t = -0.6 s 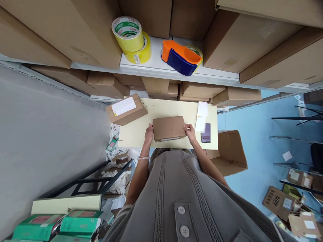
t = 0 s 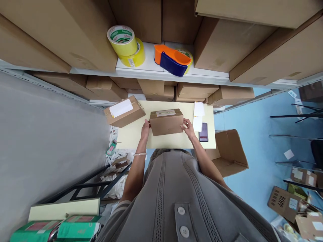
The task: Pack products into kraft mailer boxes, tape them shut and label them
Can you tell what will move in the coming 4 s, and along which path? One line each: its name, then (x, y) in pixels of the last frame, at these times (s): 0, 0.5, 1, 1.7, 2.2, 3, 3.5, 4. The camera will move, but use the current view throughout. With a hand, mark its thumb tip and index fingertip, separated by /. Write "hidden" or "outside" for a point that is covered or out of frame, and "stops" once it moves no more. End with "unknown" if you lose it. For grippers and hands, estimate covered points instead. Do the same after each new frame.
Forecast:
white shipping label: (197, 124) (197, 124) (197, 123) (196, 122) (202, 114) (196, 127) (193, 139) (191, 133)
left hand: (146, 119)/(153, 122) (149, 122)/(151, 124) (149, 120)/(148, 117) (153, 112)/(153, 109) (192, 129)/(196, 124) (194, 127)/(196, 127) (195, 131)/(193, 136) (191, 128)/(188, 131)
right hand: (181, 125)/(182, 120) (185, 126)/(185, 123) (194, 115)/(201, 112) (197, 112)/(205, 110) (202, 115)/(206, 115) (203, 120)/(201, 124) (195, 124)/(195, 124) (192, 121)/(195, 121)

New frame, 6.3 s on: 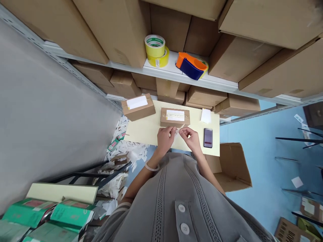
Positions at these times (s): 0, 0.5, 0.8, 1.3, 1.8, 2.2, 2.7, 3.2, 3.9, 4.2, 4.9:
white shipping label: (179, 130) (172, 139) (159, 139) (180, 135) (184, 138) (182, 141) (177, 138) (171, 130) (177, 112) stops
white label backing paper: hidden hidden (152, 145) (87, 146) hidden hidden hidden hidden hidden hidden hidden
left hand: (175, 128)/(177, 131) (167, 136)/(169, 138) (148, 136)/(150, 139) (75, 152)/(84, 152) (93, 143)/(91, 142) (163, 142)/(156, 129) (166, 140)/(167, 139) (164, 137)/(164, 137) (168, 113)/(167, 116) stops
right hand: (180, 132)/(180, 133) (169, 137)/(170, 138) (169, 141)/(170, 142) (193, 133)/(194, 135) (196, 135)/(196, 137) (193, 136)/(193, 133) (191, 135)/(192, 131) (180, 129)/(181, 126) (184, 114)/(186, 118) (183, 115)/(184, 118) (182, 116)/(184, 119)

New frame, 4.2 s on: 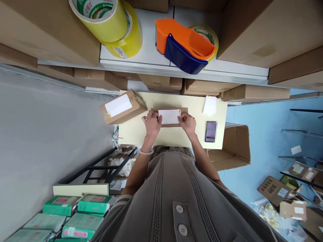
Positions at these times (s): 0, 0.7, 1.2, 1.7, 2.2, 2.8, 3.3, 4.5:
small kraft mailer box with label: (170, 117) (170, 117) (170, 117) (170, 117) (170, 118) (170, 120) (119, 120) (106, 109)
white shipping label: (170, 116) (170, 117) (169, 117) (169, 117) (169, 118) (168, 121) (110, 125) (92, 105)
left hand: (160, 116)/(160, 118) (161, 117)/(159, 118) (160, 121)/(157, 111) (161, 122)/(159, 112) (160, 123)/(159, 113) (161, 127)/(158, 116) (106, 140)/(82, 122) (66, 149)/(46, 134)
right hand: (179, 117)/(181, 120) (179, 118)/(181, 121) (179, 119)/(182, 109) (178, 120)/(179, 110) (176, 122)/(180, 112) (176, 125)/(180, 113) (132, 127)/(127, 104) (117, 127)/(118, 107)

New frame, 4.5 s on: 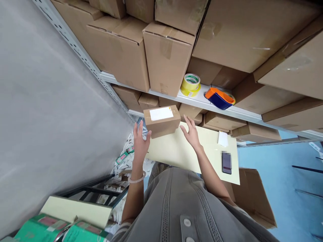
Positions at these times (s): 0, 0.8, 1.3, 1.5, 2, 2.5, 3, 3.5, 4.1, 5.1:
green and pink product box: (87, 233) (87, 233) (87, 233) (87, 233) (87, 233) (86, 230) (94, 219) (94, 224) (140, 182) (187, 158)
left hand: (151, 132)/(142, 121) outside outside outside outside outside outside outside outside/(113, 238) (187, 162)/(193, 157)
right hand: (182, 126)/(184, 115) (194, 175)/(188, 160) (162, 228)/(151, 214) outside outside outside outside outside outside/(132, 215) (195, 160)/(194, 161)

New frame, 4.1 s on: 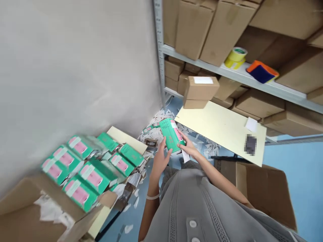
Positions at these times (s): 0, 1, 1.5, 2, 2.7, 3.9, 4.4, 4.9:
green and pink product box: (171, 134) (223, 122) (228, 123) (233, 117) (232, 116) (234, 115) (234, 114) (248, 103)
white bottle with shiny lid: hidden hidden hidden hidden (226, 119) (224, 119) (257, 107) (268, 129)
left hand: (171, 150)/(165, 138) (217, 121)/(223, 120) (222, 119)/(226, 120) (224, 122)/(227, 114) (225, 124)/(226, 114) (224, 125)/(226, 116) (224, 123)/(222, 114) (234, 113)/(234, 103)
right hand: (177, 146)/(177, 132) (223, 124)/(222, 124) (229, 122)/(227, 124) (234, 122)/(231, 120) (247, 117)/(252, 111) (225, 122)/(226, 117) (265, 107)/(274, 102) (277, 131)/(286, 131)

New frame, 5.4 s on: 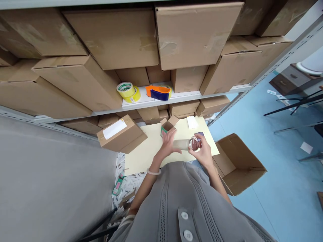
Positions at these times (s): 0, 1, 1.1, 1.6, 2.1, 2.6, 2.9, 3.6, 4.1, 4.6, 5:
white bottle with shiny lid: (186, 145) (156, 143) (158, 143) (163, 143) (156, 107) (136, 82) (142, 85) (153, 91) (145, 96) (148, 107) (162, 120)
left hand: (182, 150)/(177, 131) (147, 137)/(159, 137) (148, 137)/(161, 138) (154, 139)/(167, 139) (161, 126)/(153, 113) (153, 102)/(133, 82) (132, 103)/(129, 70) (146, 110)/(138, 87) (158, 118)/(137, 101) (140, 132)/(139, 113) (144, 127)/(162, 104)
right hand: (190, 148)/(194, 136) (162, 158)/(165, 138) (161, 157)/(163, 138) (163, 149)/(170, 138) (166, 109)/(156, 116) (170, 52)/(171, 37) (158, 68)/(158, 42) (176, 94)/(162, 100) (165, 112)/(154, 108) (160, 135)/(158, 119) (185, 123)/(164, 131)

